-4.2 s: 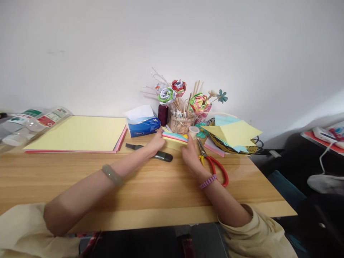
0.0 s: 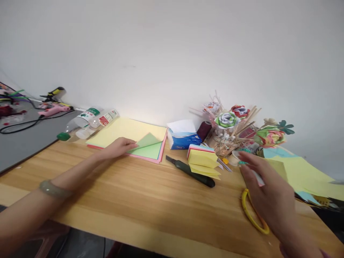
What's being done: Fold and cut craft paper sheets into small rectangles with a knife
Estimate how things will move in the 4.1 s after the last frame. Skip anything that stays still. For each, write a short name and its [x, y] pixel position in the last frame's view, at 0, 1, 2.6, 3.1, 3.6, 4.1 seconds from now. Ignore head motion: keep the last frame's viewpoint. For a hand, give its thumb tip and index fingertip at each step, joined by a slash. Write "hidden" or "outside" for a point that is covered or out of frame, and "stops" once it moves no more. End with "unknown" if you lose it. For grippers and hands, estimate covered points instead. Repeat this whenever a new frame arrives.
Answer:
large yellow paper sheet: [128, 134] [122, 129] [113, 212] [137, 205] [143, 204] [138, 205]
left hand: [139, 146]/[134, 151] [135, 137]/[130, 141] [130, 231]/[110, 248] [134, 196]/[140, 189] [144, 191]/[153, 187] [144, 180]/[155, 177]
right hand: [243, 167]/[239, 154] [156, 153]/[153, 143] [178, 249]/[166, 240] [190, 218]/[183, 202] [152, 224]/[155, 195] [149, 237]/[156, 193]

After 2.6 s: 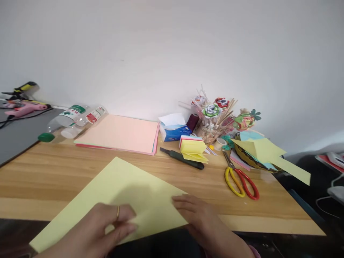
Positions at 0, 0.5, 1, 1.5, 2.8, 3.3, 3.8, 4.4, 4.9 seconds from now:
large yellow paper sheet: [118, 199] [139, 192] [144, 191] [139, 193] [152, 187] [151, 190] [154, 188] [146, 191] [147, 190]
left hand: [137, 211]/[121, 228] [135, 185]/[139, 179] [144, 180]/[151, 176] [143, 171]/[152, 166] [142, 183]/[153, 165] [143, 182]/[153, 165] [144, 182]/[156, 168] [144, 181]/[153, 170] [143, 180]/[154, 167]
right hand: [179, 219]/[169, 214] [187, 194]/[179, 184] [154, 205]/[155, 181] [153, 216]/[154, 180] [172, 219]/[167, 183] [202, 231]/[197, 191] [200, 192]/[199, 187] [198, 187]/[202, 194] [198, 186]/[203, 193]

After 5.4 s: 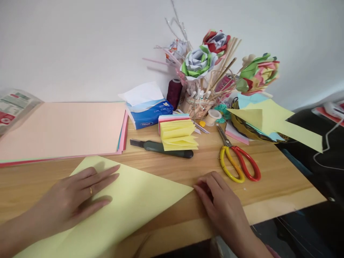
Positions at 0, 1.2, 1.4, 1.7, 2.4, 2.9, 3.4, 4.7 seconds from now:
large yellow paper sheet: [117, 205] [117, 207] [112, 211] [106, 215] [97, 213] [106, 210] [104, 205] [101, 206]
left hand: [105, 196]/[118, 173] [106, 196]/[119, 174] [107, 195]/[120, 174] [110, 195]/[122, 172] [106, 181]/[123, 167] [111, 193]/[122, 167] [106, 186]/[122, 167] [105, 186]/[122, 166]
right hand: [200, 186]/[198, 188] [184, 242]/[194, 190] [166, 253]/[171, 188] [137, 251]/[136, 184] outside/[109, 196] outside [188, 211]/[183, 177] [158, 245]/[147, 209]

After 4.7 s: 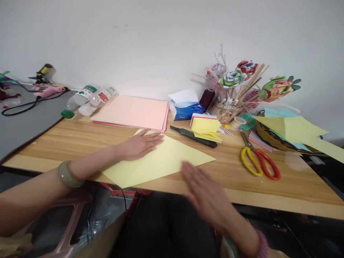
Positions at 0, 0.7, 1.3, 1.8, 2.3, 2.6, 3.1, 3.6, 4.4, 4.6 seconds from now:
large yellow paper sheet: [150, 160] [160, 166] [151, 181] [158, 132] [166, 167] [161, 164] [166, 146] [165, 144] stops
left hand: [156, 147]/[166, 140] [123, 173]/[125, 174] unknown
right hand: [188, 191]/[183, 167] [208, 180]/[210, 175] [173, 172]/[170, 159] [198, 140]/[187, 114] [198, 162]/[186, 162] [195, 174]/[178, 167] [186, 158]/[185, 164] [185, 154]/[194, 162] stops

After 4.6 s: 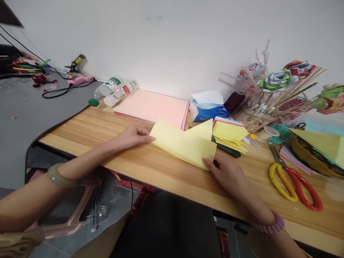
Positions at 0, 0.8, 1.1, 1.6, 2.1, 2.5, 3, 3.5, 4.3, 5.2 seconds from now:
large yellow paper sheet: [186, 145] [187, 146] [187, 146] [184, 147] [180, 149] [179, 152] [179, 152] [178, 151] [180, 152] [183, 150]
left hand: [155, 139]/[148, 143] [153, 144]/[144, 145] [153, 145]/[144, 144] [152, 145]/[142, 145] [149, 151]/[137, 151] [147, 158]/[135, 158] [147, 159]/[134, 158] [146, 159]/[134, 158] [145, 159]/[157, 163] [152, 167]/[166, 167]
right hand: [205, 158]/[213, 168] [205, 160]/[211, 169] [204, 161]/[212, 170] [204, 164]/[210, 168] [205, 162]/[209, 167] [205, 163]/[205, 168] [204, 163]/[206, 168] [203, 163]/[205, 168] [203, 161]/[205, 167] [163, 192]/[165, 165]

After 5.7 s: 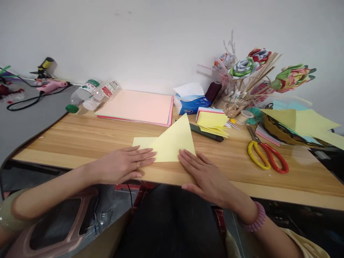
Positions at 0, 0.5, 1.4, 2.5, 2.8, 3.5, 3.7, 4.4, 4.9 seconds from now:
large yellow paper sheet: [169, 143] [170, 146] [160, 156] [150, 139] [145, 131] [161, 152] [162, 152] stops
stack of small colored paper rectangles: [212, 120] [212, 120] [212, 120] [212, 120] [212, 120] [212, 120] [209, 118] [210, 118] [234, 129]
left hand: [143, 173]/[157, 160] [140, 172]/[156, 164] [117, 193]/[129, 181] unknown
right hand: [181, 187]/[178, 157] [194, 187]/[192, 157] [211, 147]/[202, 139] [221, 141]/[214, 148] [206, 141]/[206, 135] [215, 140]/[219, 126] [213, 125]/[222, 108] [214, 124]/[216, 116] [238, 134]/[240, 125]

